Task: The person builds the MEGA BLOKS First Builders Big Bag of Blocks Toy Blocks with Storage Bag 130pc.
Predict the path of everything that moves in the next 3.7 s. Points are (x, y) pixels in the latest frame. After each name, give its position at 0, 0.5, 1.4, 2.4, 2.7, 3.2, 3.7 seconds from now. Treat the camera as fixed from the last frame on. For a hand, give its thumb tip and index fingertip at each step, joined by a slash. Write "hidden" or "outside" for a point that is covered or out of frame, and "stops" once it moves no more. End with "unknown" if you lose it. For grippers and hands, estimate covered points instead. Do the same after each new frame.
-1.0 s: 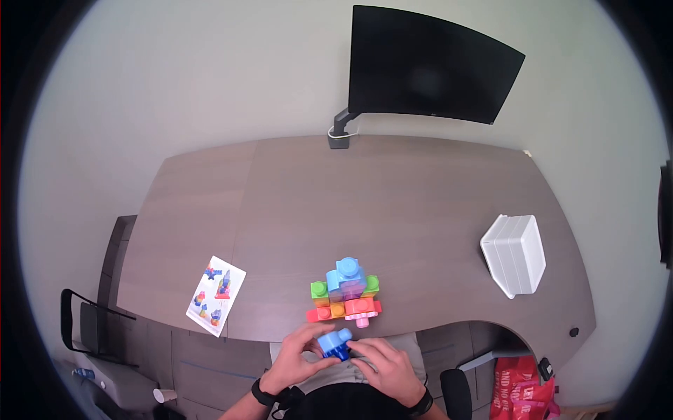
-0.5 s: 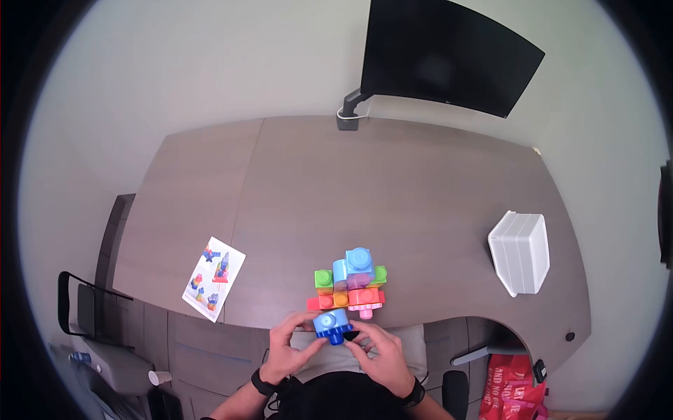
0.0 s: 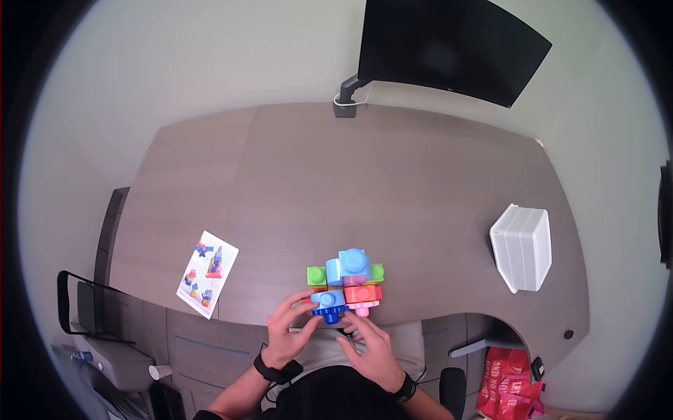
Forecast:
left hand: (319, 318)/(316, 303) (318, 314)/(315, 300) (327, 318)/(324, 292) (321, 317)/(312, 293) (325, 323)/(314, 296) (308, 338)/(300, 318) (310, 365)/(308, 355)
right hand: (339, 338)/(344, 314) (366, 327)/(370, 310) (363, 328)/(374, 289) (364, 334)/(379, 303) (362, 332)/(385, 299) (397, 347)/(414, 321) (492, 344)/(507, 330)

